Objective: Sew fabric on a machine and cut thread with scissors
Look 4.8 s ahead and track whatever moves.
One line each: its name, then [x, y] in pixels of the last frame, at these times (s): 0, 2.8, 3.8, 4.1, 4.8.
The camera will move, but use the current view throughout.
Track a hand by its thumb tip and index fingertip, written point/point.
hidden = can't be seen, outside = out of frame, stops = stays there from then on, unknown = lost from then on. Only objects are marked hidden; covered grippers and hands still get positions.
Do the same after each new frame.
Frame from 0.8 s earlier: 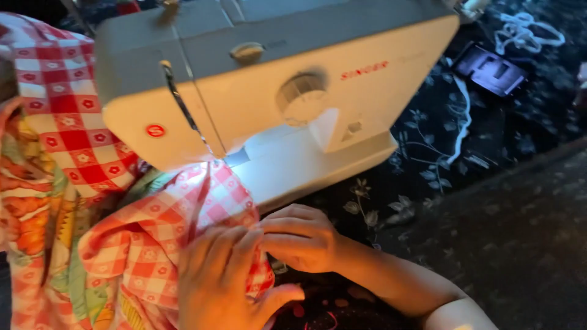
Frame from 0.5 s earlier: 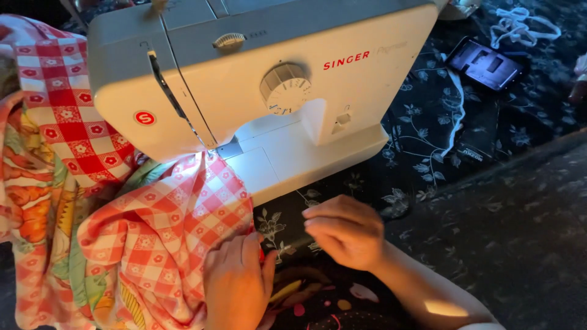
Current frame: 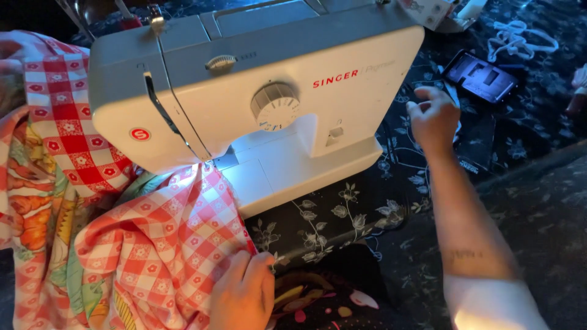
red gingham patterned fabric: [110, 211] [125, 253] [136, 256] [144, 252] [146, 250]
metal scissors: hidden [364, 273] [310, 290] [308, 285] [307, 285]
left hand: [264, 268]/[271, 259] [256, 297]/[252, 284] outside/[294, 308] [299, 317]/[298, 313] [303, 319]/[299, 315]
right hand: [411, 102]/[417, 90] [366, 300]/[357, 318] outside [310, 325]/outside [305, 324]/outside

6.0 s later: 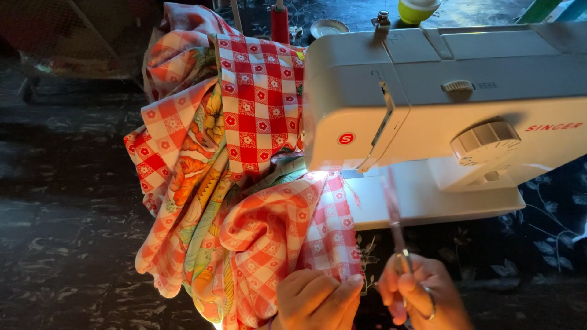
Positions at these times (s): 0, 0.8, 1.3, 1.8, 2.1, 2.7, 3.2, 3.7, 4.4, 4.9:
red gingham patterned fabric: [243, 183] [235, 178] [235, 177] [233, 178] [233, 178] [234, 180] stops
metal scissors: [401, 249] [411, 260] [405, 256] [383, 222] [374, 213] [375, 208] [376, 210] [374, 206] stops
left hand: [357, 279]/[355, 282] [368, 204]/[343, 181] [328, 179]/[327, 194] [309, 181]/[310, 193] [312, 180]/[311, 194] [319, 183]/[321, 192] [319, 189]/[323, 198] stops
right hand: [406, 279]/[392, 287] [411, 314]/[416, 316] [397, 309]/[413, 311] [385, 265]/[419, 242] [385, 246]/[416, 232] [388, 233]/[416, 229] [389, 239]/[418, 231] [384, 238]/[414, 221] [389, 224]/[411, 222] [380, 231]/[408, 215]

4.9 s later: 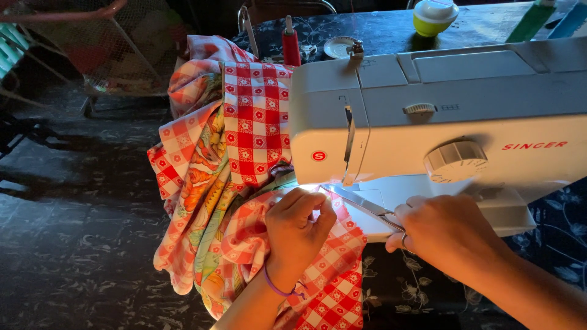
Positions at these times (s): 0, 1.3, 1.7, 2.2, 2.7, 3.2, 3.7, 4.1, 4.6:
red gingham patterned fabric: [241, 191] [242, 193] [244, 192] [245, 191] [257, 179] [252, 176] [243, 176] [242, 174] [239, 171]
metal scissors: [382, 215] [381, 212] [383, 211] [418, 234] [462, 277] [453, 263] [418, 235] [427, 255] [427, 255]
left hand: [321, 201]/[324, 211] [323, 200]/[325, 210] [322, 201]/[325, 209] [332, 222]/[331, 229] [411, 293]/[378, 295] [346, 264]/[337, 229] [361, 284]/[344, 288] [354, 292]/[336, 287] [313, 180]/[309, 172]
right hand: [389, 245]/[418, 230] [387, 243]/[417, 231] [391, 239]/[415, 230] [434, 280]/[464, 263] [460, 329]/[485, 311] [471, 301]/[484, 279] [429, 257]/[422, 243] [337, 209]/[328, 215] [318, 217]/[309, 210]

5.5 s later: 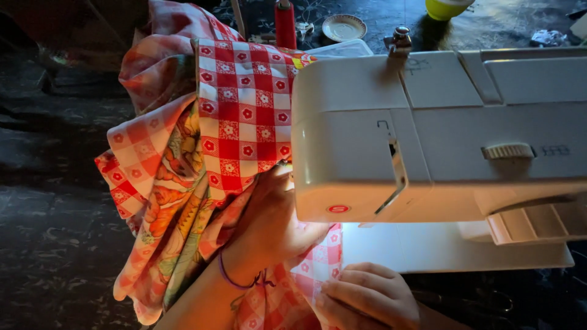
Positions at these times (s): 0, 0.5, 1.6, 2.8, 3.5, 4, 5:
red gingham patterned fabric: [216, 188] [222, 196] [218, 202] [217, 205] stops
left hand: [332, 207]/[300, 216] [315, 217]/[291, 210] [311, 217]/[290, 218] [319, 221]/[291, 229] [333, 224]/[302, 220] [332, 223]/[294, 216] [305, 213]/[292, 221]
right hand: [313, 305]/[318, 298] [331, 320]/[327, 307] [332, 324]/[326, 310] [334, 327]/[334, 317] outside/[328, 322] [324, 329]/[326, 321] [336, 321]/[330, 312]

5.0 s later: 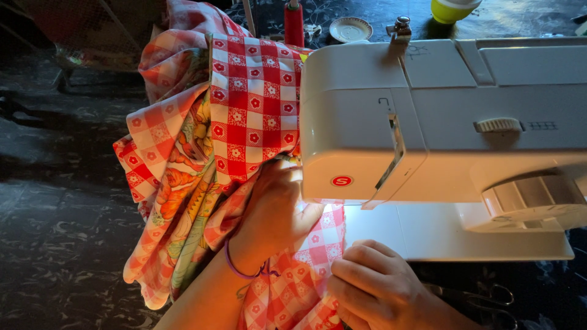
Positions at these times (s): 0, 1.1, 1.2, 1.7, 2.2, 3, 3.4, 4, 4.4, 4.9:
left hand: [310, 196]/[299, 202] [325, 209]/[327, 217] [320, 211]/[327, 219] [330, 205]/[296, 222] [337, 215]/[306, 203] [325, 206]/[308, 189] [326, 205]/[315, 204] [320, 201]/[292, 204] [323, 200]/[289, 197] [319, 191]/[295, 182]
right hand: [338, 288]/[333, 283] [334, 288]/[335, 285] [334, 288]/[335, 285] [334, 281]/[336, 280] [334, 279]/[337, 278] [332, 285]/[340, 287] [334, 283]/[342, 286] [339, 275]/[340, 280] [336, 276]/[341, 279] [327, 263]/[333, 266]

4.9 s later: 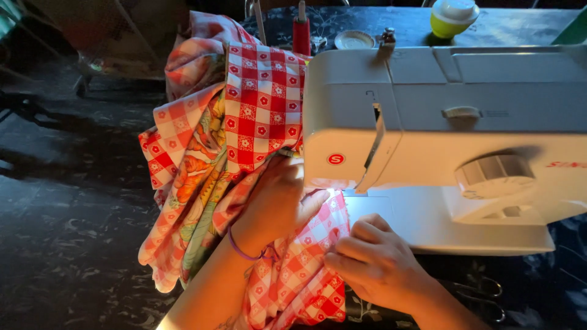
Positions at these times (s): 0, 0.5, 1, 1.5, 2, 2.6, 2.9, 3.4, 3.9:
red gingham patterned fabric: [240, 174] [233, 178] [232, 178] [226, 180] [231, 181] [227, 185] stops
left hand: [323, 193]/[300, 184] [288, 269]/[264, 262] [237, 203]/[229, 202] [320, 205]/[313, 217] [315, 219]/[323, 210] [310, 217]/[320, 208] [311, 217]/[319, 206] [309, 216]/[318, 203] [306, 231]/[324, 218]
right hand: [329, 257]/[334, 261] [314, 247]/[314, 247] [319, 242]/[310, 242] [323, 278]/[315, 267] [323, 289]/[320, 278] [323, 290]/[318, 280] [322, 289]/[319, 279] [322, 288]/[320, 281] [317, 285]/[318, 279]

